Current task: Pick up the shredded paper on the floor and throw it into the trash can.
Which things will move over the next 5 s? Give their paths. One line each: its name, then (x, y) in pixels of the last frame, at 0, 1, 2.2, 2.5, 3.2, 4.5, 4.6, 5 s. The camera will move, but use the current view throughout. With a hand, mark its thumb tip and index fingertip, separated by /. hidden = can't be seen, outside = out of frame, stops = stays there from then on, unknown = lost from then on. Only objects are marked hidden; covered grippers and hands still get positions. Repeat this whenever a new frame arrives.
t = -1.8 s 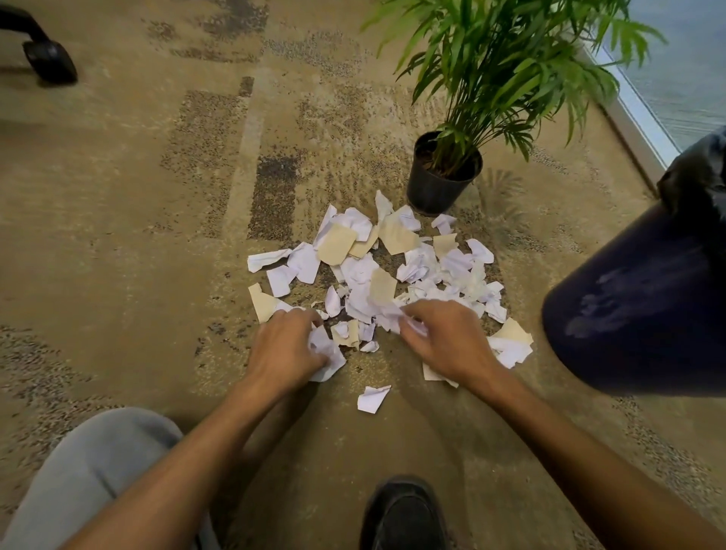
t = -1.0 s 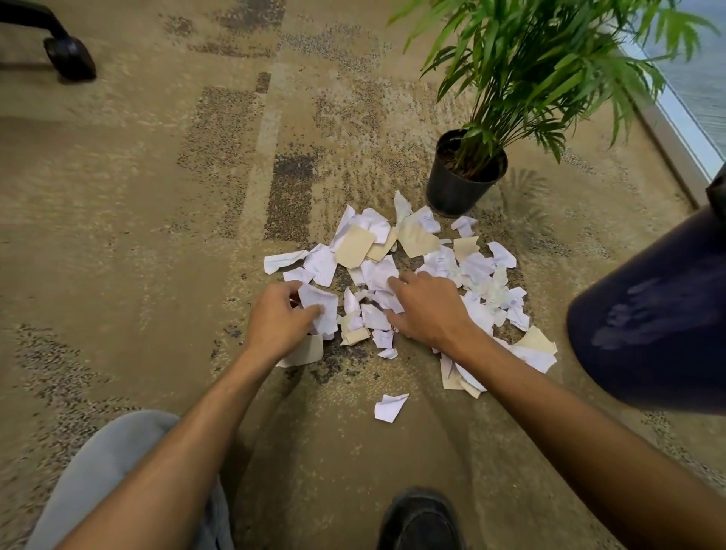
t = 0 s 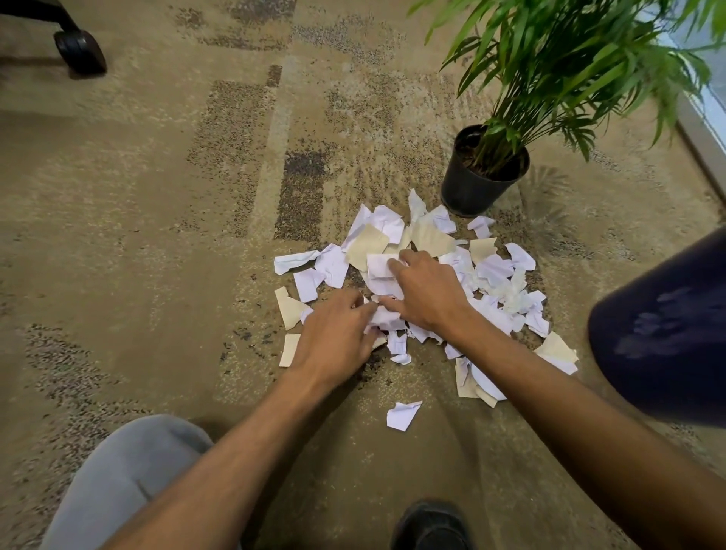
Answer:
handful of torn paper scraps: (383, 295) (421, 289) outside outside outside hidden hidden hidden
handful of torn paper scraps: hidden hidden hidden hidden (526, 339) (468, 293) (465, 293) (456, 303)
left hand: (380, 327)/(376, 303) (380, 335)/(372, 325) outside outside (506, 321)/(505, 300) (429, 291)/(436, 279) (440, 307)/(438, 289) (441, 322)/(434, 295)
right hand: (382, 293)/(396, 265) (448, 259)/(451, 255) outside outside (563, 322)/(554, 302) (511, 291)/(507, 289) (495, 289)/(489, 277) (475, 315)/(473, 285)

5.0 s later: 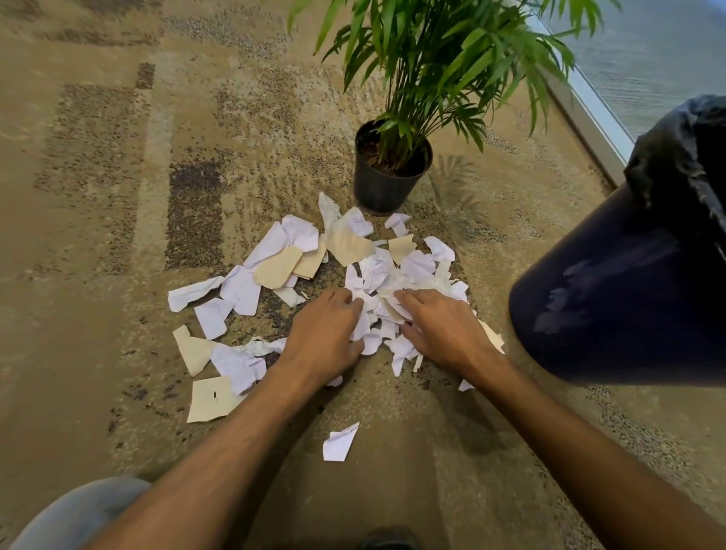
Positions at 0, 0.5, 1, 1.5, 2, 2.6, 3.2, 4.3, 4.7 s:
handful of torn paper scraps: (381, 308) (371, 271) (360, 289) (350, 290) (371, 266) outside outside outside hidden
handful of torn paper scraps: hidden hidden hidden hidden hidden hidden hidden (468, 317) (455, 326)
left hand: (367, 333)/(357, 304) (330, 293)/(330, 281) (362, 335)/(344, 290) (322, 310)/(328, 299) (323, 275)/(325, 293) (635, 169)/(614, 190) outside (423, 328)/(411, 306) (439, 348)/(447, 316)
right hand: (402, 319)/(397, 287) (398, 254)/(394, 245) (368, 305)/(368, 257) (375, 285)/(364, 275) (404, 262)/(407, 269) outside outside (506, 320)/(492, 295) (471, 364)/(484, 311)

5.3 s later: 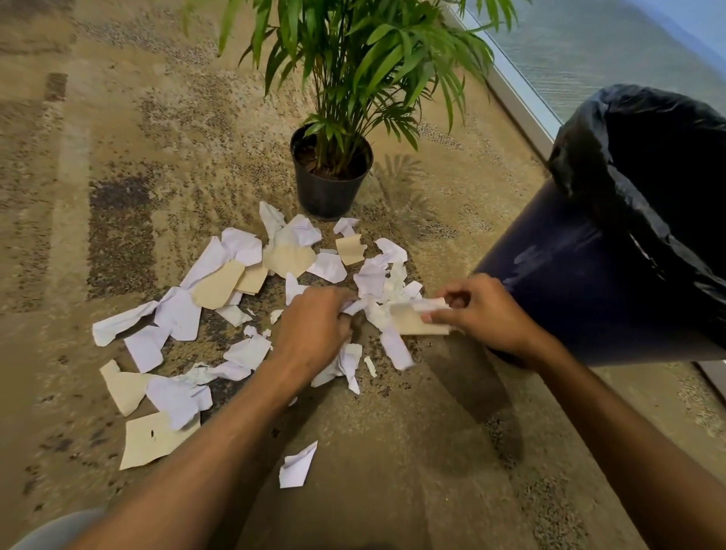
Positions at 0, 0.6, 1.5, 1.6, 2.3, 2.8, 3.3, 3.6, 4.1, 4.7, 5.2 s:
handful of torn paper scraps: (386, 312) (373, 294) (387, 281) (371, 271) (346, 288) (362, 294) (335, 305) (349, 299) (347, 289) (310, 317) (336, 303)
left hand: (341, 314)/(354, 305) (326, 307)/(309, 274) (328, 318)/(303, 284) (332, 317)/(297, 282) (334, 329)/(340, 316) (303, 305)/(325, 290) (301, 339)/(291, 322) (284, 312)/(302, 281) (299, 306)/(303, 288) (295, 295)/(290, 296) (292, 269)/(288, 260)
right hand: (422, 316)/(423, 307) (381, 320)/(397, 273) (399, 265)/(400, 264) (390, 255)/(388, 253) (351, 287)/(349, 264) (392, 288)/(386, 274) (336, 319)/(362, 288) (365, 300)/(367, 302) (359, 296)/(360, 276) (305, 346)/(320, 315) (357, 304)/(351, 316)

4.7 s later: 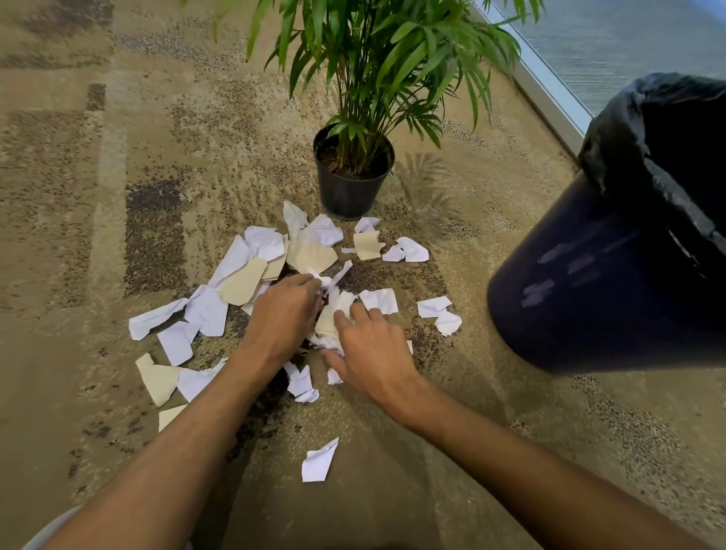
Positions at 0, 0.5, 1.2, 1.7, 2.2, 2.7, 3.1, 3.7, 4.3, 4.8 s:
handful of torn paper scraps: (332, 315) (359, 302) outside outside outside outside hidden hidden hidden hidden
handful of torn paper scraps: hidden hidden hidden hidden hidden hidden (205, 377) (202, 379) (194, 338) (180, 344)
left hand: (317, 293)/(312, 294) (315, 268)/(311, 259) outside (712, 272)/(686, 244) outside/(707, 187) (278, 322)/(278, 307) (216, 430)/(159, 357) (178, 418)/(164, 345) (199, 380)/(198, 352) (188, 392)/(173, 356)
right hand: (328, 344)/(342, 314) (379, 302)/(373, 314) outside (713, 267)/(693, 250) outside (360, 300)/(354, 276) (273, 392)/(294, 360) (241, 369)/(252, 327) (221, 311)/(208, 302) (181, 336)/(158, 283)

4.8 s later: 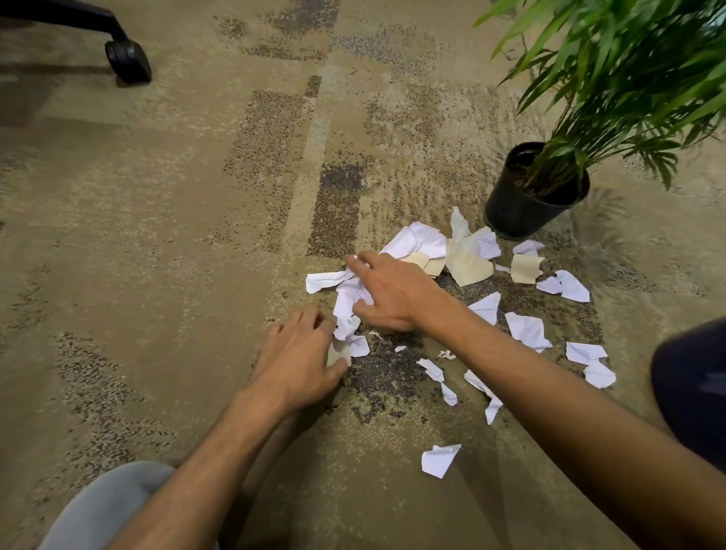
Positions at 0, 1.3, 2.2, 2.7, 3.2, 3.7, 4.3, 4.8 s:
handful of torn paper scraps: (348, 308) (381, 301) (375, 320) (396, 310) (620, 307) hidden outside outside
left hand: (348, 351)/(339, 316) (357, 330)/(352, 299) (354, 334)/(357, 316) (359, 310)/(351, 291) (546, 254)/(540, 231) outside outside outside
right hand: (350, 302)/(343, 252) (399, 263)/(394, 255) (384, 323)/(379, 311) (428, 300)/(432, 289) (650, 270)/(648, 245) outside outside outside

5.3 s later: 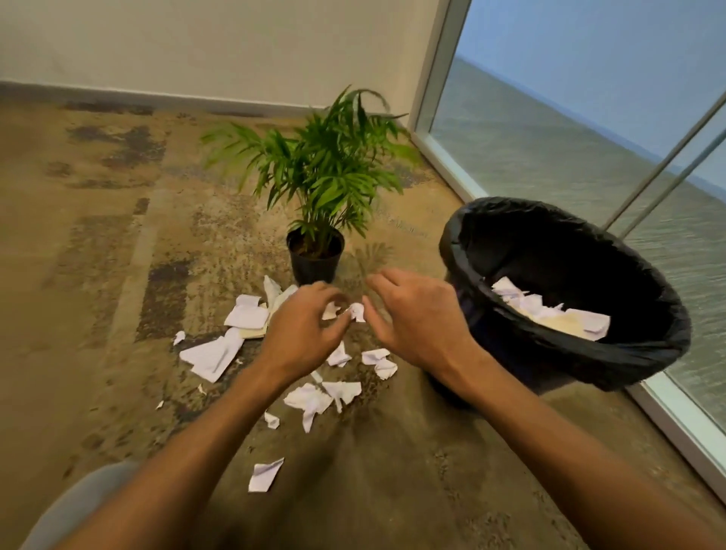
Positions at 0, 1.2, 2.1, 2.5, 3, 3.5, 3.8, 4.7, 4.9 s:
small bunch of white paper scraps: hidden (269, 382) (270, 386) (282, 348) (304, 357) (282, 350) (279, 367) (289, 380) (295, 363)
small bunch of white paper scraps: (321, 399) (320, 356) (314, 355) (357, 337) (363, 355) (349, 353) (314, 343) (317, 370) (326, 355)
left hand: (353, 309)/(350, 297) (271, 372)/(269, 376) (262, 387)/(261, 387) (278, 343)/(276, 345) (300, 364)/(298, 360) (285, 354)/(279, 331) (280, 372)/(276, 357) (280, 374)/(279, 374) (289, 361)/(288, 362)
right hand: (367, 299)/(373, 291) (323, 363)/(332, 371) (323, 355)/(329, 363) (360, 328)/(362, 327) (368, 360)/(368, 349) (356, 357)/(348, 348) (320, 356)/(319, 340) (329, 379)/(317, 371) (338, 363)/(334, 362)

